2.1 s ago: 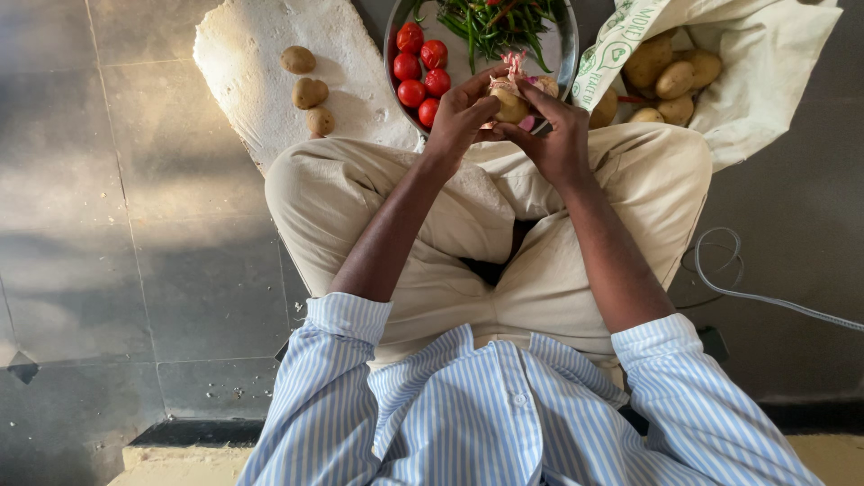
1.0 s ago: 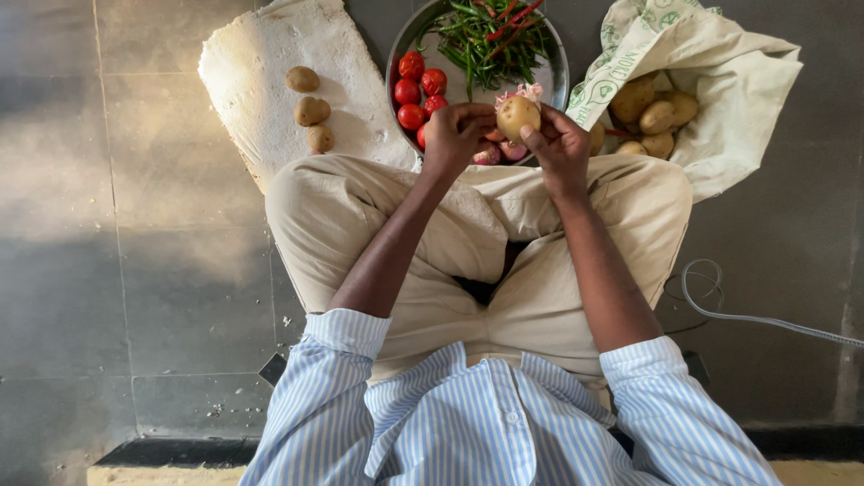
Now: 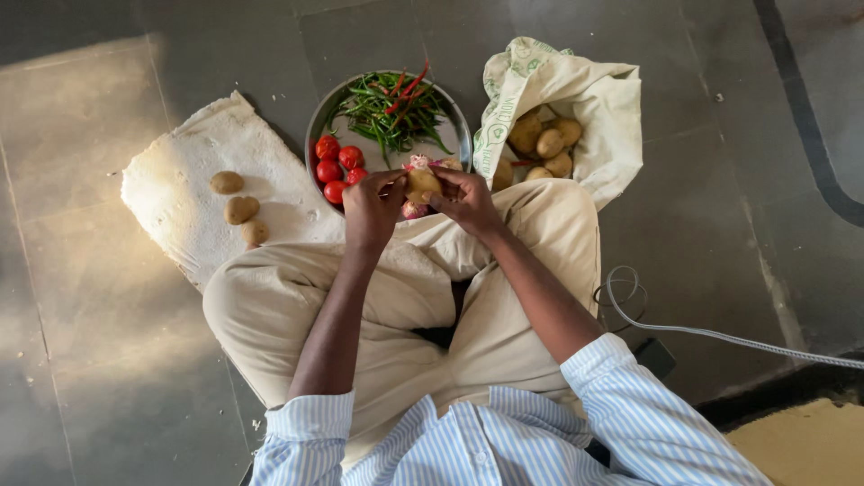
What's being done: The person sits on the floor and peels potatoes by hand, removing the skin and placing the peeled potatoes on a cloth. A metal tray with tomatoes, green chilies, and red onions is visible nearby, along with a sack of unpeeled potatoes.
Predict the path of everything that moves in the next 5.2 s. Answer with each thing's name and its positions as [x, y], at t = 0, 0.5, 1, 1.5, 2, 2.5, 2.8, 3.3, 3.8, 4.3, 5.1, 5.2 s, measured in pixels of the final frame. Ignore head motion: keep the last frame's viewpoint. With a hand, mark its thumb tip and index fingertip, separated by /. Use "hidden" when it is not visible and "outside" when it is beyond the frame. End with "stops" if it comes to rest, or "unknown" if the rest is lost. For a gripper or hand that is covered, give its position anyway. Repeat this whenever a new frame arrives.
small red-and-white striped rag: [419, 163] [417, 164] [425, 158] [424, 158] [428, 152] [428, 153] [428, 152] [429, 154] [432, 151] [431, 152] stops
left hand: [401, 178]/[402, 170] [400, 176]/[400, 169] [406, 183]/[395, 182] [401, 176]/[399, 178] [407, 181]/[399, 178] [402, 180]/[398, 172] [401, 179]/[399, 174] [403, 179]/[400, 177] [406, 179]/[403, 178] [410, 185]/[408, 179] [420, 181]/[409, 173] [422, 182]/[414, 175]
right hand: [429, 196]/[426, 169] [427, 200]/[427, 169] [435, 190]/[433, 166] [434, 190]/[431, 166] [435, 186]/[428, 166] [436, 185]/[430, 167] [436, 185]/[429, 167] [436, 185]/[430, 164] [437, 182]/[431, 163] stops

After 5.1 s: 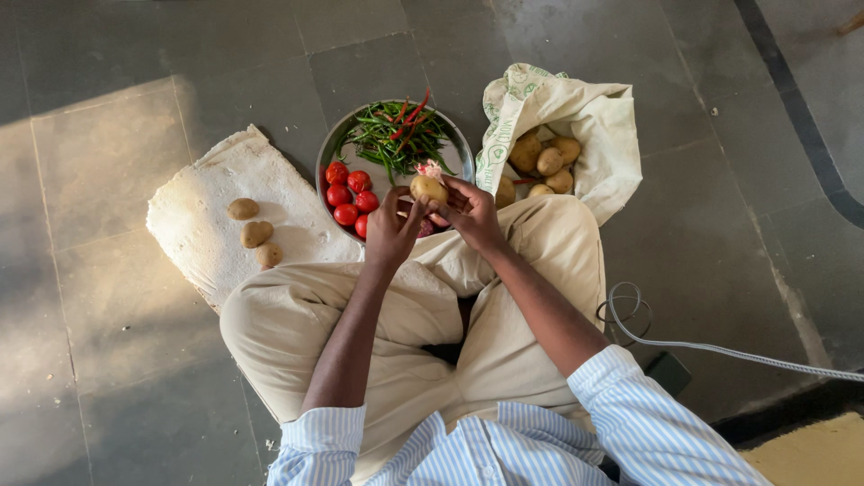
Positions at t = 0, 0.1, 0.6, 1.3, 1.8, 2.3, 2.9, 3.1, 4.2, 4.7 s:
smooth oval potato: [428, 192] [426, 193] [423, 202] [410, 218] [423, 213] [421, 208] [424, 208] [407, 205] [399, 203] [423, 209]
small red-and-white striped rag: [428, 170] [424, 172] [424, 187] [404, 196] [413, 191] [415, 190] [412, 187] [415, 195] [419, 202] [415, 191]
left hand: [421, 200]/[410, 192] [422, 200]/[415, 194] [412, 196]/[416, 205] [398, 198]/[404, 199] [406, 200]/[419, 199] [419, 200]/[423, 207] [415, 197]/[429, 204] [400, 188]/[417, 194] [378, 188]/[411, 205] [411, 202]/[431, 226]
right hand: [438, 204]/[438, 176] [435, 208]/[435, 178] [428, 215]/[431, 187] [414, 238]/[413, 198] [417, 226]/[422, 191] [419, 220]/[424, 190] [414, 230]/[419, 188] [412, 224]/[418, 185] [425, 216]/[411, 192] [417, 231]/[415, 190]

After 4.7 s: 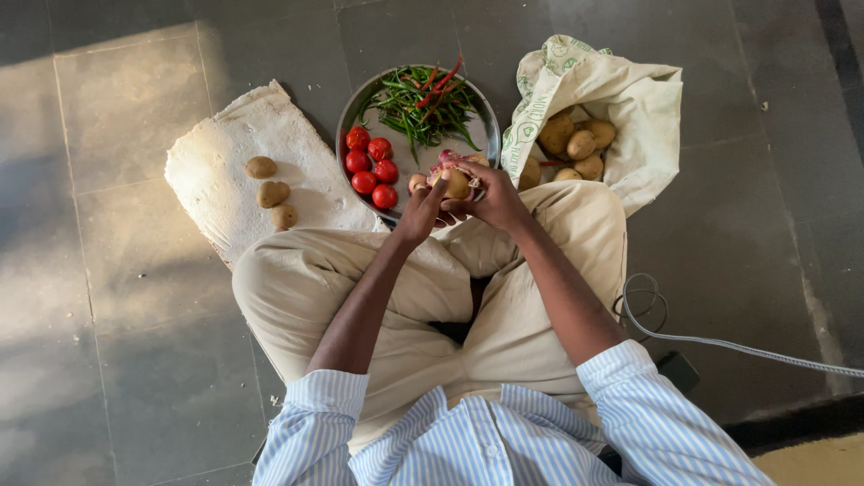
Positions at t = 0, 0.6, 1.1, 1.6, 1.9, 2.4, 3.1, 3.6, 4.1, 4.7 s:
smooth oval potato: [454, 184] [446, 198] [444, 186] [442, 186] [450, 191] [441, 180] [439, 184] [429, 177] [442, 182] [435, 174]
small red-and-white striped rag: [447, 165] [463, 182] [463, 185] [464, 175] [449, 172] [459, 178] [457, 186] [457, 177] [453, 156] [448, 153]
left hand: [441, 176]/[459, 203] [433, 170]/[448, 189] [426, 162]/[447, 187] [428, 164]/[450, 190] [440, 173]/[450, 189] [427, 166]/[448, 183] [439, 173]/[442, 185] [443, 181]/[430, 160] [450, 176]/[438, 161] [433, 163]/[416, 174]
right hand: [445, 206]/[447, 163] [450, 184]/[445, 169] [439, 207]/[443, 158] [455, 182]/[449, 164] [441, 206]/[447, 152] [444, 205]/[445, 162] [438, 205]/[438, 162] [466, 182]/[456, 159] [457, 177]/[452, 172] [450, 186]/[451, 159]

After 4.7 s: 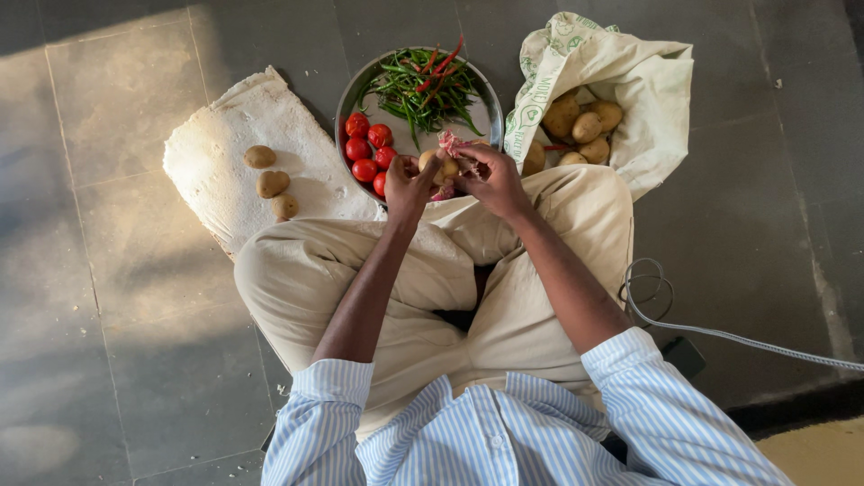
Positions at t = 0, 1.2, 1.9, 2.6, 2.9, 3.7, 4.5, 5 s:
smooth oval potato: [437, 166] [453, 163] [438, 166] [461, 159] [555, 121] hidden hidden hidden
lumpy heart-shaped potato: [271, 184] [271, 184] [271, 184] [271, 184] [271, 184] [271, 184] [279, 191] [374, 141]
small red-and-white striped rag: [451, 144] [454, 142] [456, 146] [453, 139] [550, 89] [610, 104] [558, 136] [535, 143]
left hand: [436, 155]/[419, 166] [431, 154]/[451, 174] [433, 157]/[429, 159] [442, 163]/[441, 164] [443, 166]/[447, 169] [464, 188]/[460, 183] [267, 209]/[250, 201] [376, 162]/[370, 129]
right hand: [453, 178]/[453, 151] [451, 177]/[456, 151] [452, 182]/[454, 149] [452, 179]/[461, 145] [534, 130]/[554, 98] [626, 101]/[621, 99] [573, 121]/[578, 120] [549, 134]/[543, 133]

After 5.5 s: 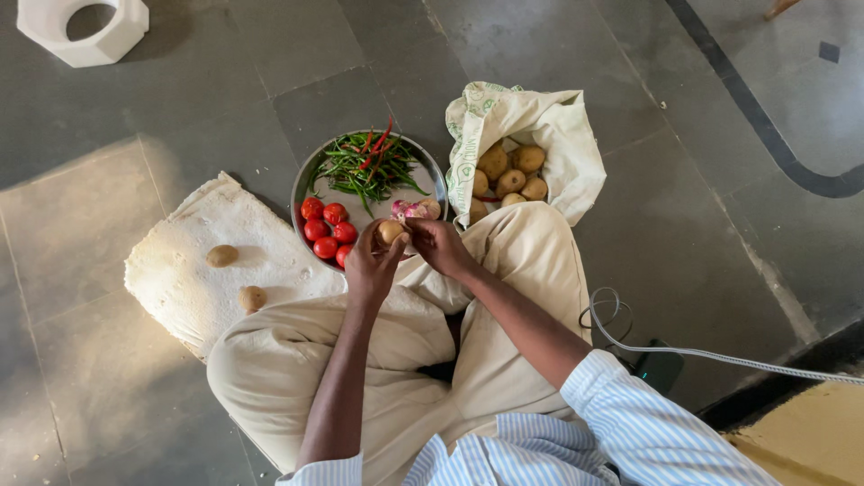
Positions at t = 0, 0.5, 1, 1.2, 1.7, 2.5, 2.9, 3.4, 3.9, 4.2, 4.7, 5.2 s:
lumpy heart-shaped potato: [391, 234] [382, 237] [392, 245] [378, 244] [387, 235] [383, 242] [384, 240] [372, 243] [381, 246] [374, 237] [377, 240] [374, 232]
small red-and-white striped rag: [404, 215] [395, 230] [382, 231] [386, 227] [380, 224] [379, 227] [390, 225] [388, 231] [386, 228] [385, 221] [388, 225] [394, 219]
left hand: [406, 237]/[385, 221] [369, 229]/[377, 235] [387, 233]/[387, 232] [383, 234]/[384, 233] [375, 232]/[386, 231] [373, 227]/[393, 236] [395, 235]/[386, 235] [382, 232]/[381, 237] [381, 237]/[384, 237] [382, 233]/[375, 237] [385, 232]/[374, 234] [377, 226]/[369, 228]
right hand: [410, 237]/[401, 222] [401, 245]/[392, 216] [393, 253]/[383, 220] [397, 239]/[391, 225] [386, 261]/[383, 219] [390, 247]/[385, 222] [392, 253]/[393, 229] [385, 254]/[381, 220] [389, 262]/[381, 209] [387, 254]/[381, 210] [389, 254]/[385, 226] [392, 244]/[388, 214]

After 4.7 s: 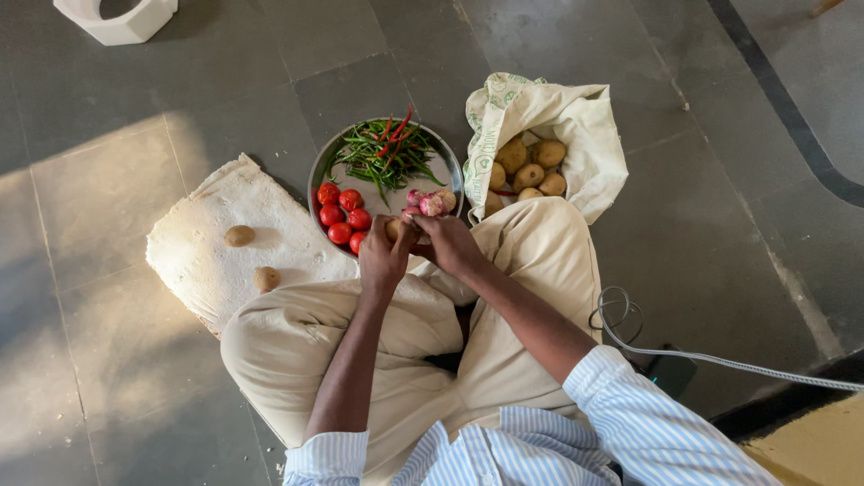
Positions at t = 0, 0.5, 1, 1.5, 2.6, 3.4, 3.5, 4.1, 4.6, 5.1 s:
small red-and-white striped rag: [409, 217] [416, 212] [411, 221] [414, 219] [411, 215] [396, 218] [389, 216] [391, 216] [394, 220] [398, 213]
left hand: [406, 224]/[395, 226] [398, 218]/[390, 219] [404, 219]/[395, 216] [401, 220]/[399, 215] [409, 224]/[405, 228] [386, 218]/[398, 242] [381, 217]/[395, 239] [387, 218]/[411, 240] [393, 223]/[411, 237] [385, 218]/[405, 238]

